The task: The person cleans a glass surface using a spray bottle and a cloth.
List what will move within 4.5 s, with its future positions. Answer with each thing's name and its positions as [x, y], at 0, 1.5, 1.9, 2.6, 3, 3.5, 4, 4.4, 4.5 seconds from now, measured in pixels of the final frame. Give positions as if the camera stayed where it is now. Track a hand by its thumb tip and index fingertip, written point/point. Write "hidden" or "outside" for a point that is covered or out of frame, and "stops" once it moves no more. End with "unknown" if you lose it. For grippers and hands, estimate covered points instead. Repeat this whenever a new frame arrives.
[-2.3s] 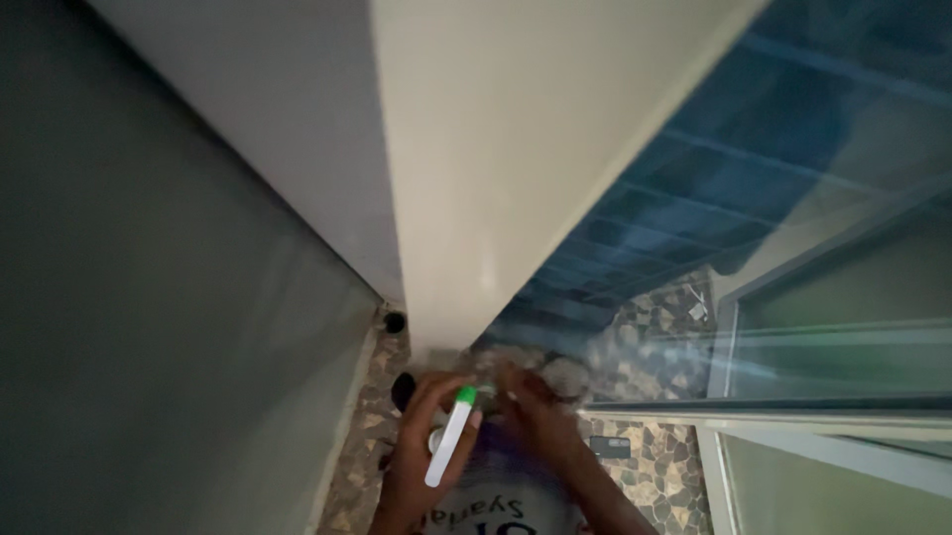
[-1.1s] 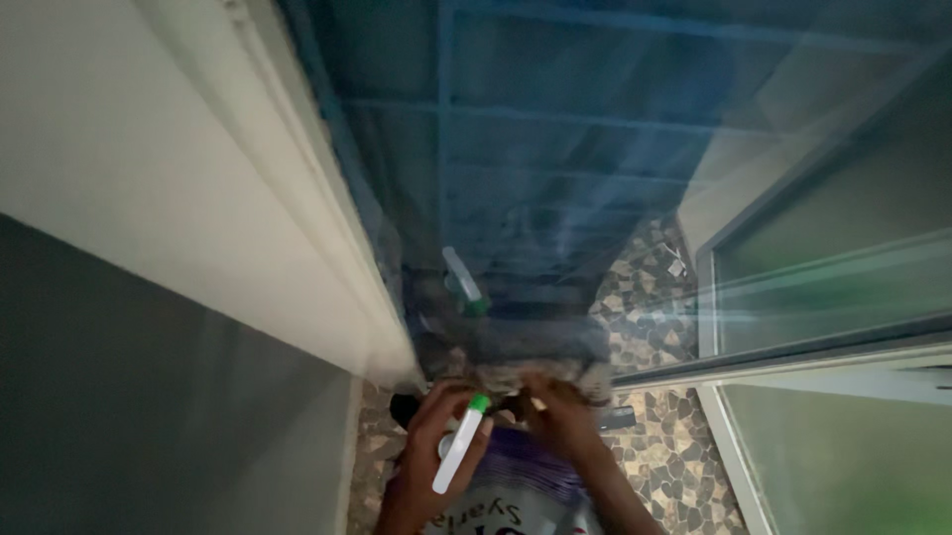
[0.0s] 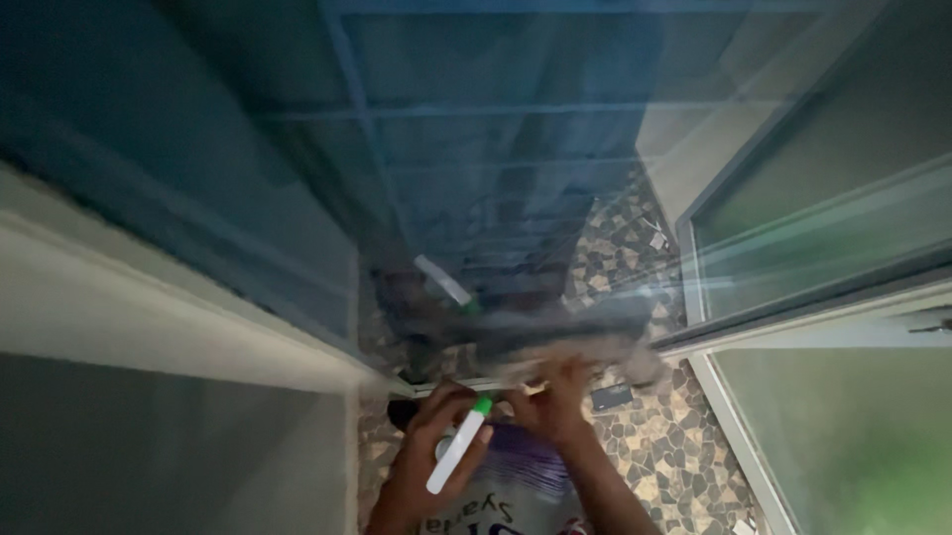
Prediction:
white spray bottle with green nozzle: [458, 446] [479, 451] [472, 452] [484, 451] [486, 458] [482, 455] [473, 463] [462, 463] [455, 463]
grey checked cloth: [583, 363] [618, 370] [578, 366] [588, 358] [628, 358] [618, 355] [580, 361] [566, 348] [598, 347]
left hand: [490, 428]/[487, 403] [509, 441]/[512, 416] [504, 444]/[506, 413] [504, 451]/[504, 419] [503, 464]/[503, 436] [494, 462]/[497, 425] [494, 456]/[490, 422] [482, 461]/[484, 425] [476, 456]/[474, 423]
right hand: [511, 385]/[517, 363] [588, 376]/[649, 358] [518, 382]/[527, 356] [530, 380]/[585, 348] [586, 362]/[655, 347] [574, 361]/[637, 337] [536, 368]/[586, 342] [524, 359]/[571, 330] [568, 352]/[623, 325]

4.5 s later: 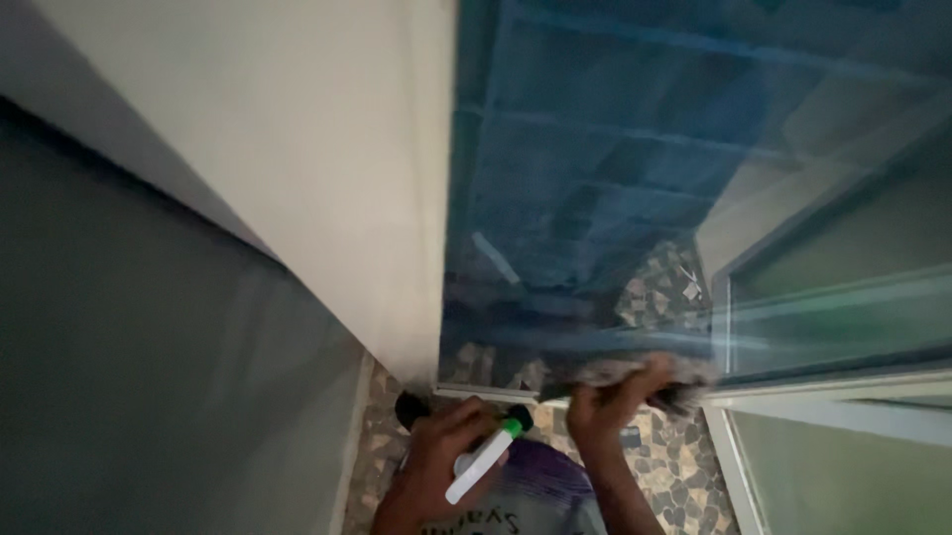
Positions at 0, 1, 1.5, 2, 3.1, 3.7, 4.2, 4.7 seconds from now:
white spray bottle with green nozzle: [480, 462] [480, 462] [493, 466] [521, 472] [520, 462] [515, 458] [507, 456] [491, 450]
grey checked cloth: [632, 377] [586, 364] [575, 367] [641, 384] [636, 391] [640, 396] [618, 401] [619, 380]
left hand: [503, 459]/[504, 426] [504, 459]/[505, 431] [517, 465]/[515, 436] [549, 480]/[548, 451] [541, 466]/[551, 436] [540, 457]/[548, 425] [535, 452]/[539, 427] [522, 443]/[527, 423]
right hand: [600, 376]/[662, 360] [534, 369]/[578, 347] [532, 373]/[577, 343] [586, 378]/[659, 370] [581, 398]/[635, 367] [590, 385]/[650, 362] [573, 384]/[629, 359] [560, 377]/[611, 349]

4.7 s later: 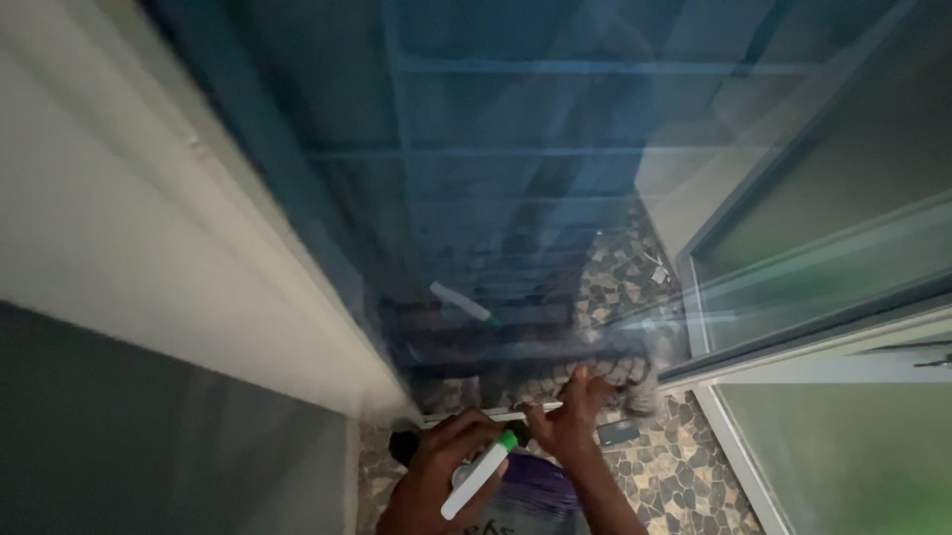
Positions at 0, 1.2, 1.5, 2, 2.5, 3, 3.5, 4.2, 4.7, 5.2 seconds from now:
white spray bottle with green nozzle: [474, 477] [467, 476] [461, 478] [435, 470] [431, 481] [433, 473] [445, 474] [480, 464] [491, 475] [483, 473]
grey checked cloth: [598, 382] [586, 375] [616, 368] [604, 368] [597, 360] [537, 381] [551, 376] [574, 387] [609, 393] [671, 378]
left hand: [504, 465]/[507, 443] [492, 463]/[496, 436] [490, 457]/[488, 432] [465, 443]/[456, 431] [464, 445]/[451, 424] [460, 439]/[450, 421] [474, 444]/[464, 423] [509, 446]/[502, 419] [526, 449]/[518, 444] [515, 456]/[509, 430]
right hand: [542, 387]/[585, 352] [547, 387]/[576, 359] [557, 372]/[625, 351] [551, 380]/[605, 349] [542, 356]/[614, 331] [502, 405]/[502, 370] [519, 393]/[544, 358] [529, 407]/[567, 372] [567, 403]/[630, 386] [648, 375]/[718, 366]

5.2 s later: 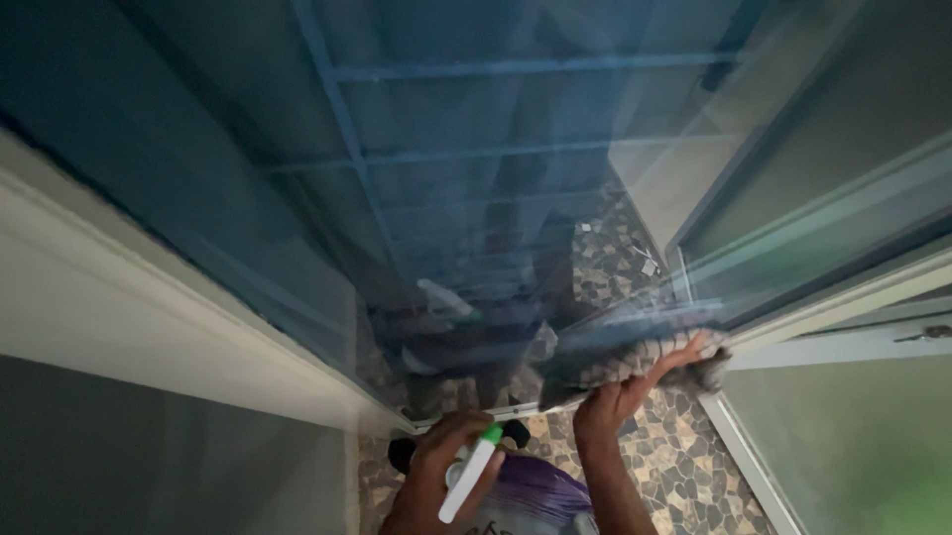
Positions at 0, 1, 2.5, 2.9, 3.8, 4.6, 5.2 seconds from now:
grey checked cloth: [647, 363] [540, 378] [621, 362] [578, 384] [656, 365] [658, 363] [646, 358]
left hand: [498, 454]/[492, 429] [489, 445]/[482, 429] [488, 446]/[478, 427] [496, 445]/[488, 428] [493, 439]/[486, 421] [491, 439]/[484, 422] [482, 441]/[475, 425]
right hand: [625, 361]/[691, 346] [501, 402]/[503, 363] [584, 375]/[651, 360] [541, 395]/[587, 364] [612, 371]/[690, 358] [624, 376]/[700, 352] [606, 366]/[686, 349]

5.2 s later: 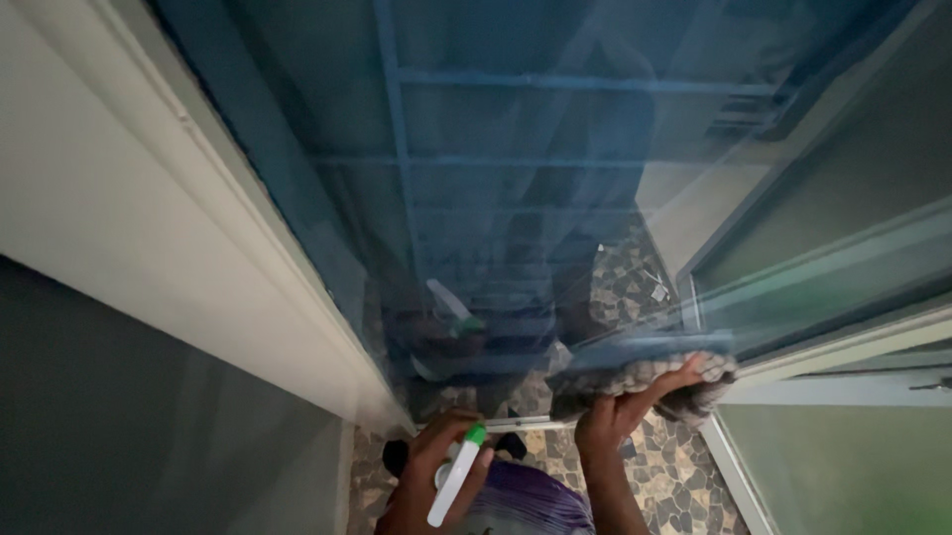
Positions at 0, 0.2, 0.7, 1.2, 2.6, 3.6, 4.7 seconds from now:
grey checked cloth: [654, 379] [648, 379] [658, 374] [669, 378] [592, 391] [640, 373] [632, 373]
right hand: [613, 384]/[695, 373] [609, 376]/[690, 371] [603, 371]/[682, 359] [620, 386]/[696, 376] [535, 403]/[574, 377] [592, 373]/[663, 361] [556, 381]/[610, 352]

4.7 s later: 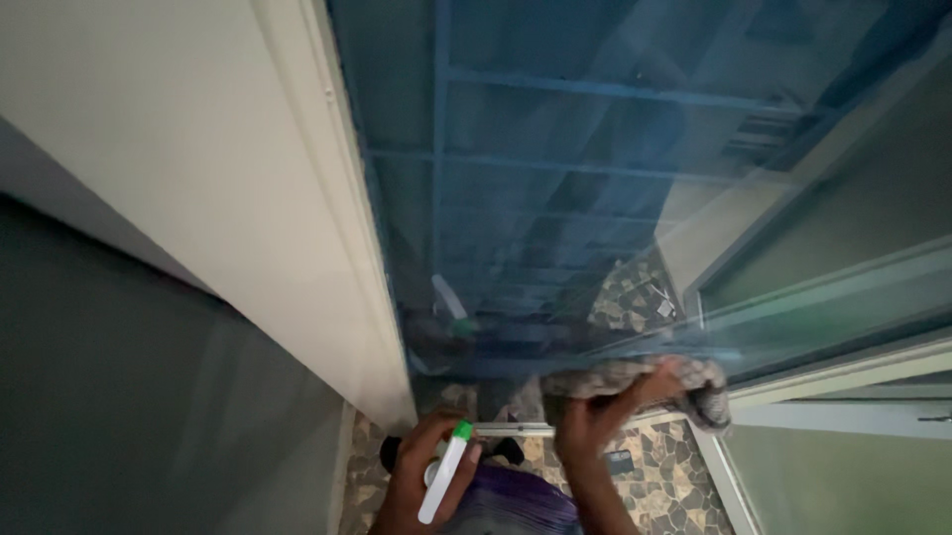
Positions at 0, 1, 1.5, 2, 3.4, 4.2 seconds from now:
white spray bottle with green nozzle: [443, 474] [444, 469] [441, 470] [435, 472] [429, 471] [422, 470]
grey checked cloth: [643, 383] [580, 397] [544, 390] [554, 379] [501, 383] [586, 383]
left hand: [475, 449]/[468, 428] [476, 446]/[467, 426] [473, 442]/[463, 425] [468, 444]/[460, 422] [460, 439]/[447, 409] [454, 442]/[444, 420]
right hand: [564, 386]/[622, 361] [534, 402]/[580, 365] [512, 410]/[543, 374] [497, 398]/[531, 355] [471, 408]/[479, 367] [545, 388]/[567, 355]

